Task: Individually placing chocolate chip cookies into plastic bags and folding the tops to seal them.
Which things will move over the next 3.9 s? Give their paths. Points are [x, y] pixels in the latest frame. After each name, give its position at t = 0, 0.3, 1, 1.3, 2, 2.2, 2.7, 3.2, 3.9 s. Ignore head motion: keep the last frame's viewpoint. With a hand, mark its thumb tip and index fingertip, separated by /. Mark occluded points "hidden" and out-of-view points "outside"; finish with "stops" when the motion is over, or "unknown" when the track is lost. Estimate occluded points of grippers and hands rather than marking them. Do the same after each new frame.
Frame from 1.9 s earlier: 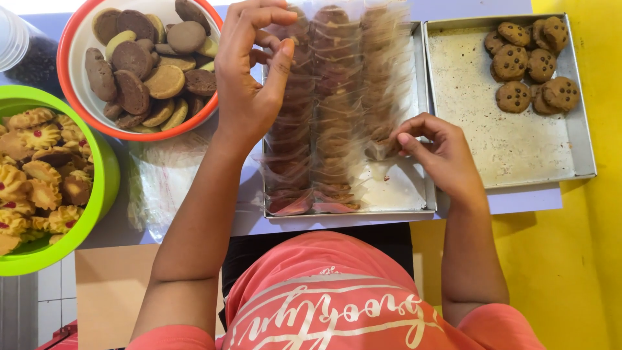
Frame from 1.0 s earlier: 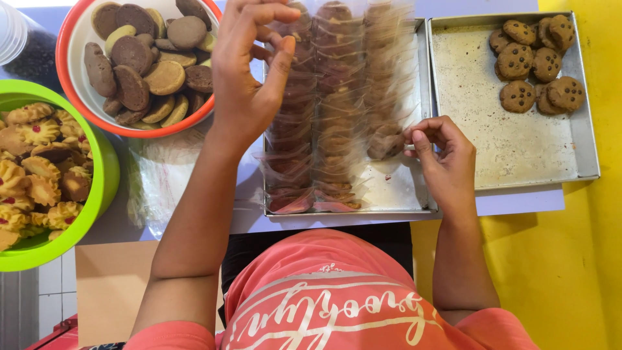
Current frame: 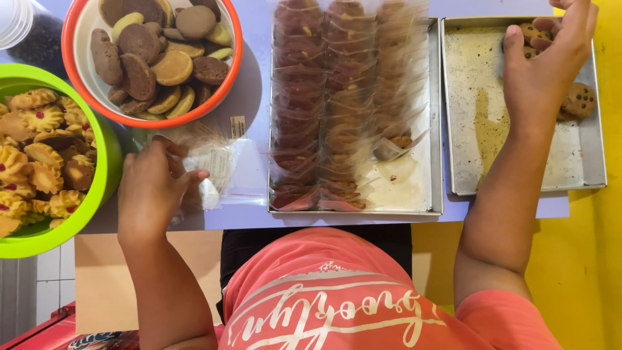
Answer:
clear plastic bag: hidden [203, 176] [231, 159] [335, 97] [346, 56] [347, 91] [348, 106] [361, 75] [369, 83]
left hand: [205, 174]/[178, 159] [201, 171]/[187, 170] [252, 161]/[236, 163] [353, 104]/[320, 104] [323, 51]/[334, 43] [342, 74]/[355, 52] [343, 81]/[329, 82] [333, 61]/[323, 24] [330, 69]/[336, 25]
right hand: [518, 27]/[546, 7] [510, 26]/outside [509, 7]/[487, 31] [365, 80]/[365, 9] [364, 59]/[393, 24] [364, 65]/[395, 16] [377, 80]/[382, 78] [376, 76]/[390, 74] [367, 111]/[328, 115]

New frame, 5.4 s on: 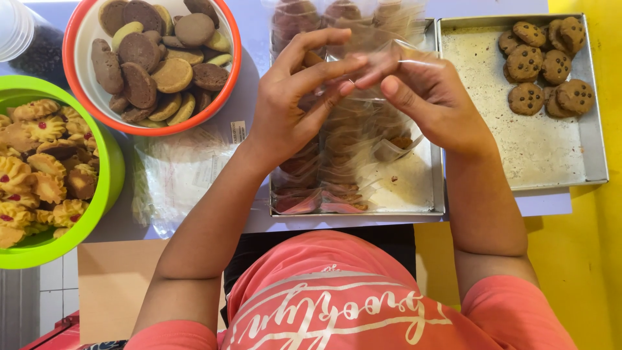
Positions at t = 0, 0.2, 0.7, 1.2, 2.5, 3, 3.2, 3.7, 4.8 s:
clear plastic bag: [371, 60] [369, 62] [365, 63] [349, 58] stops
chocolate chip cookie: [524, 62] [524, 62] [524, 62] [524, 62] [524, 58] [545, 34] [572, 19] [546, 20] [555, 36]
left hand: [348, 79]/[362, 59] [354, 86]/[368, 54] [361, 93]/[363, 54] [326, 57]/[333, 48] [320, 52]/[328, 48] [319, 53]/[326, 47] stops
right hand: [385, 83]/[357, 86] [391, 82]/[367, 79] [377, 89]/[368, 83] outside/[557, 3] [510, 65]/[540, 27] [541, 21]/[547, 15] [615, 4]/[565, 22] [544, 24]/[549, 8] [582, 9]/[560, 26]

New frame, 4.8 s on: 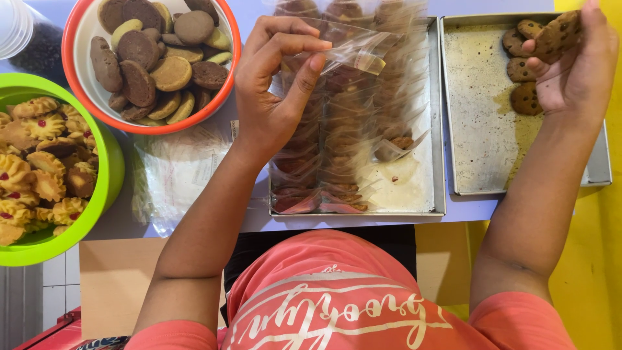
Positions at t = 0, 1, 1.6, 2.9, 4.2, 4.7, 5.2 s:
clear plastic bag: [344, 55] [347, 57] [343, 55] [347, 51] [362, 67] [355, 65] [369, 75]
chocolate chip cookie: [558, 34] [551, 20] [541, 18] [406, 33] [364, 69] [346, 71] [347, 81]
left hand: [319, 54]/[326, 48] [322, 55]/[330, 49] [319, 53]/[327, 47] [324, 58]/[330, 37] [350, 89]/[350, 38] [360, 101]/[346, 32] [349, 90]/[312, 3]
right hand: [587, 6]/[564, 23] [536, 22]/[551, 7] [549, 16]/[566, 8] [415, 46]/[434, 20] [382, 72]/[384, 32] [376, 82]/[395, 31] [369, 90]/[405, 28]

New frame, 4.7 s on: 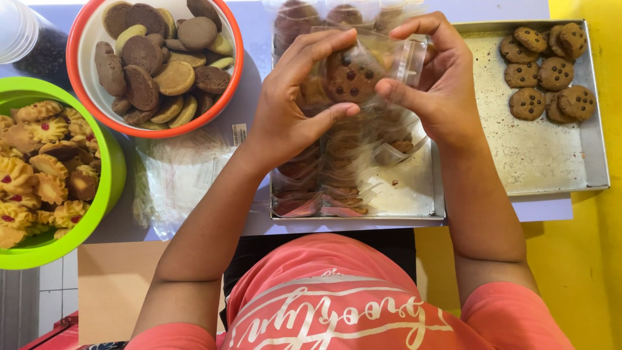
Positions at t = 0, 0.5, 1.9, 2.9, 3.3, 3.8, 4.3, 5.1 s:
clear plastic bag: [362, 70] [375, 80] [509, 95] [399, 164] stops
chocolate chip cookie: [352, 76] [352, 85] [471, 104] [395, 161] [395, 164] stops
clear plastic bag with white label: hidden hidden hidden hidden [201, 172] [166, 162] [378, 81] [371, 106]
left hand: [364, 105]/[351, 38] [354, 94]/[318, 10] [142, 130]/[115, 94] [222, 203]/[203, 160] [207, 180]/[200, 162] [164, 163]/[159, 166] [374, 94]/[343, 89] [353, 76]/[337, 77]
right hand: [379, 87]/[398, 38] [373, 94]/[408, 35] [474, 118]/[484, 101] [400, 176]/[416, 159] [403, 176]/[425, 141] [480, 114]/[535, 83] [373, 76]/[384, 74] [377, 87]/[398, 83]

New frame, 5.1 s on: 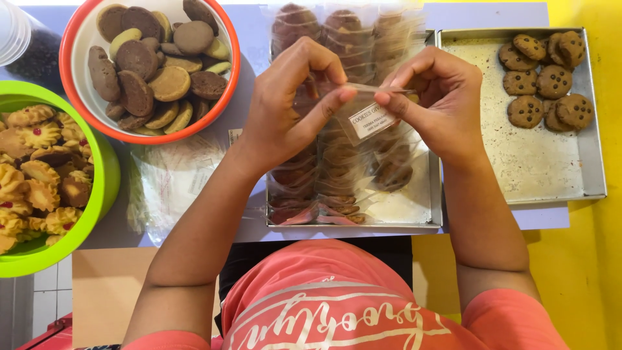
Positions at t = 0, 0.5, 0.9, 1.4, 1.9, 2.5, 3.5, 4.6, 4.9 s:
clear plastic bag with white label: [369, 115] [366, 107] [362, 115] [367, 99] [372, 82] [389, 62] [396, 67] [374, 84] [375, 94]
left hand: [351, 86]/[335, 86] [353, 101]/[367, 99] [353, 105]/[340, 108] [352, 100]/[353, 76] [342, 84]/[347, 80] [348, 91]/[353, 56] [353, 104]/[357, 52] [357, 97]/[346, 32] [343, 84]/[346, 78]
right hand: [375, 95]/[397, 91] [372, 94]/[378, 95] [366, 100]/[377, 104] [383, 101]/[391, 95] [378, 106]/[395, 97] [395, 78]/[394, 69] [478, 63]/[412, 63] [382, 99]/[382, 88] [363, 99]/[366, 90]

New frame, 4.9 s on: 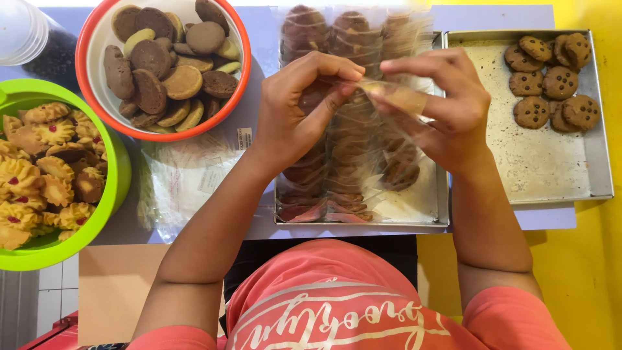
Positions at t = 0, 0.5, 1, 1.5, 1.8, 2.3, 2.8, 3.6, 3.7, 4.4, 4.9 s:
clear plastic bag with white label: [384, 93] [386, 89] [389, 81] [362, 54] [359, 51] [359, 53] [357, 53] [347, 48] [348, 48] [350, 42] [359, 55]
chocolate chip cookie: [535, 49] [535, 49] [535, 49] [535, 49] [535, 49] [537, 44] [562, 16] [437, 44] [427, 48] [416, 67] [430, 51]
left hand: [353, 83]/[356, 78] [342, 88]/[366, 79] [372, 105]/[394, 79] [331, 56]/[340, 48] [327, 54]/[337, 47] [332, 55]/[340, 49] [331, 55]/[341, 48] [324, 54]/[333, 43] [323, 54]/[334, 44] [321, 53]/[331, 42] [344, 71]/[356, 62]
right hand: [371, 99]/[375, 89] [384, 106]/[382, 84] [389, 98]/[365, 103] [432, 92]/[426, 87] [537, 44]/[559, 25] [529, 51]/[543, 37] [590, 7]/[586, 10] [450, 59]/[439, 44] [440, 58]/[431, 44] [429, 80]/[427, 59] [433, 55]/[428, 40]

